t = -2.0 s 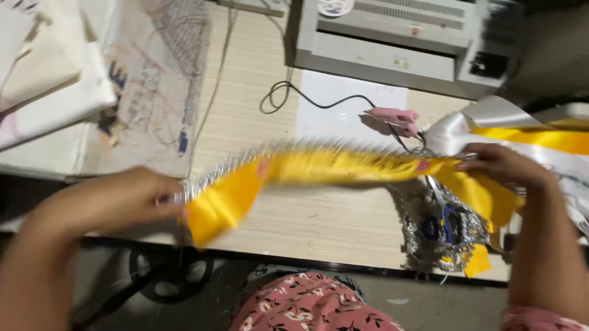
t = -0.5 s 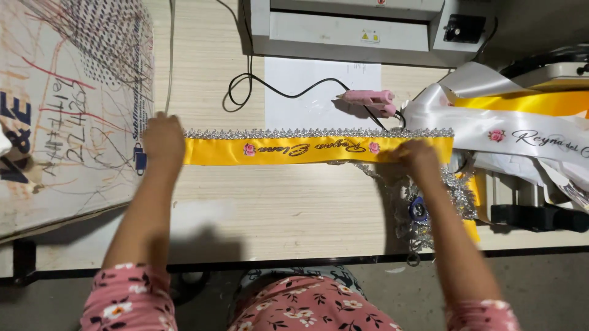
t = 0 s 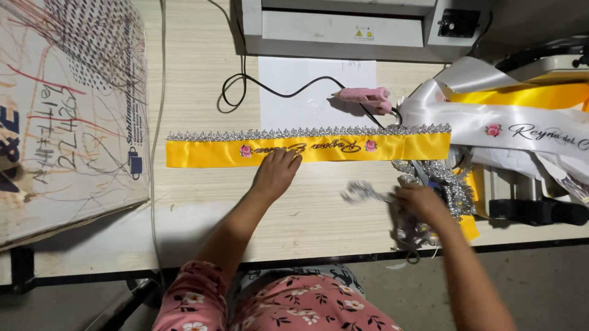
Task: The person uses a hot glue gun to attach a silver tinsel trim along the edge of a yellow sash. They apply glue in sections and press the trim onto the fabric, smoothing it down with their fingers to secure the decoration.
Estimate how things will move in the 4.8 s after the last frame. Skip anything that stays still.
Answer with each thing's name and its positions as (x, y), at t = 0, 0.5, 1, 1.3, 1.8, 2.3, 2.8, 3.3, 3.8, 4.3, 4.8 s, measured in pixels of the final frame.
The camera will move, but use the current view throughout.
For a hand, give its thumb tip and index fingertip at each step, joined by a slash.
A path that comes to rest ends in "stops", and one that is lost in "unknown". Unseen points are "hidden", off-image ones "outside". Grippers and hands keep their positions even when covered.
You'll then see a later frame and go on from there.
yellow satin sash with lettering: (308, 149) (308, 153) (309, 153) (304, 152) (304, 152) (304, 152) (302, 154) (307, 153) (323, 151) (321, 152) (316, 148)
long silver tinsel trim: (423, 195) (422, 209) (422, 209) (422, 209) (422, 209) (422, 209) (422, 209) (422, 209) (422, 209) (422, 209) (434, 215)
left hand: (292, 167)/(297, 156) (253, 158)/(254, 157) (200, 150)/(192, 140) (200, 153)/(192, 138) (197, 154)/(188, 139) (196, 154)/(188, 139) (195, 152)/(190, 138) (197, 152)/(192, 139) (211, 153)/(207, 140) (207, 154)/(211, 143) (333, 205)/(334, 197)
right hand: (399, 203)/(394, 193) (359, 157)/(359, 144) (335, 159)/(341, 138) (342, 155)/(353, 137) (343, 152)/(361, 136) (347, 152)/(370, 138) (434, 140)/(454, 140) (440, 136)/(445, 141) (460, 132)/(464, 136) (485, 153)/(491, 151) (401, 204)/(410, 194)

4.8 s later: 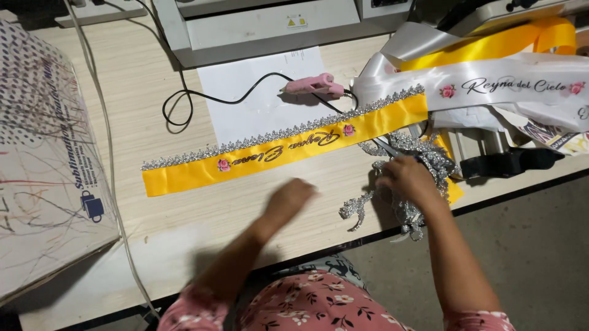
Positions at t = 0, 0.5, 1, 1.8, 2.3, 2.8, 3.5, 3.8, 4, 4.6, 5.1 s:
long silver tinsel trim: (405, 187) (386, 173) (359, 164) (306, 209) (245, 224) (254, 213) (257, 175) (277, 166) (294, 165) (316, 153) (322, 156)
left hand: (313, 198)/(313, 190) (320, 172)/(324, 166) (245, 169)/(259, 163) (208, 208)/(208, 207) (188, 236)/(181, 239) (191, 231)/(183, 227) (145, 192)/(143, 191) (151, 190)/(146, 189) (151, 192)/(147, 191) (161, 192)/(156, 192) (164, 193)/(158, 192)
right hand: (379, 181)/(385, 169) (423, 164)/(417, 162) (399, 157)/(396, 160) (248, 199)/(250, 208) (224, 210)/(215, 212) (214, 203)/(209, 201) (275, 174)/(284, 172) (317, 161)/(319, 161) (337, 155)/(338, 158) (343, 145)/(354, 147) (358, 144)/(366, 143)

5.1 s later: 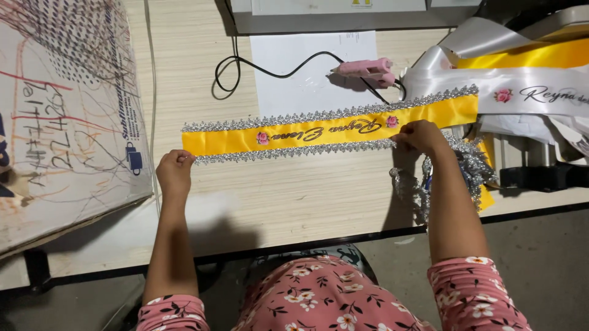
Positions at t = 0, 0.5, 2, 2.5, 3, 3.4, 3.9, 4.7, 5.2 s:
long silver tinsel trim: (354, 146) (358, 150) (351, 157) (337, 159) (320, 155) (313, 156) (281, 165) stops
pink hot glue gun: (368, 71) (368, 71) (368, 71) (368, 71) (368, 71) (362, 56) (377, 36) outside outside
left hand: (193, 158)/(188, 156) (192, 157)/(187, 156) (203, 169)/(203, 169) (248, 189)/(251, 185) (242, 196)/(242, 191) (231, 189)/(233, 185) (219, 177)/(220, 175) (207, 160)/(198, 144) (259, 152)/(260, 147)
right hand: (393, 139)/(400, 139) (412, 141)/(412, 138) (423, 147)/(435, 141) (259, 160)/(257, 161) (376, 81)/(397, 69) (371, 70)/(379, 56) (378, 58)/(382, 43) (409, 22)/outside unknown

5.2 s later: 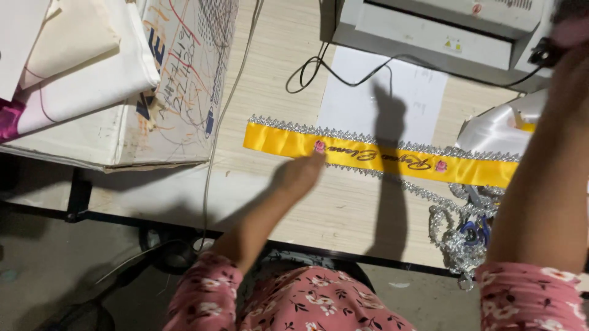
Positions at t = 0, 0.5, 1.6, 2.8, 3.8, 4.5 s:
yellow satin sash with lettering: (380, 158) (386, 167) (384, 163) (392, 162) stops
pink hot glue gun: (549, 71) (567, 74) (324, 120) (288, 135) (280, 134) (283, 133)
left hand: (319, 164)/(319, 160) (366, 163)/(369, 154) (257, 168)/(263, 150) (252, 144)/(263, 129) (256, 145)/(264, 127) (258, 145)/(263, 127)

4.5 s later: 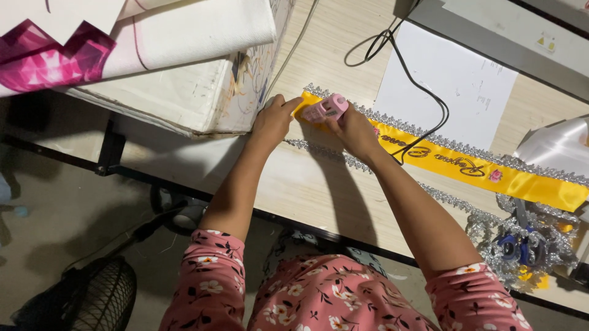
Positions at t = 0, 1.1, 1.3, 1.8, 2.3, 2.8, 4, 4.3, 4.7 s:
pink hot glue gun: (326, 109) (346, 117) (352, 119) (364, 124) (373, 130) (381, 134) (352, 118) (348, 118) (352, 121)
right hand: (328, 121)/(337, 113) (348, 131)/(357, 124) (353, 134)/(362, 128) (363, 138)/(373, 132) (372, 145)/(382, 141) (379, 148)/(389, 141) (351, 130)/(366, 123) (348, 130)/(363, 126) (352, 133)/(367, 126)

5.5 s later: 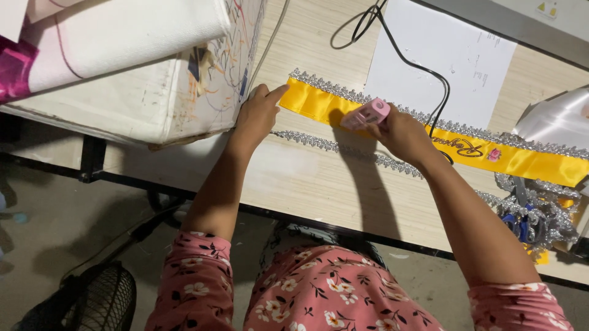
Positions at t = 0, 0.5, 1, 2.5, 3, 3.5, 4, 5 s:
long silver tinsel trim: (387, 162) (387, 162) (387, 162) (413, 161) (407, 160) stops
pink hot glue gun: (366, 114) (372, 125) (529, 77) (517, 66) stops
left hand: (276, 109)/(285, 85) (276, 110)/(287, 86) (277, 111)/(279, 85) (275, 105)/(275, 102) (275, 103)/(273, 101) (274, 102)/(269, 101) (275, 103)/(268, 101) (299, 129)/(295, 109)
right hand: (368, 127)/(381, 123) (373, 140)/(386, 125) (503, 96)/(515, 89) (357, 132)/(361, 134) (352, 130)/(359, 132) stops

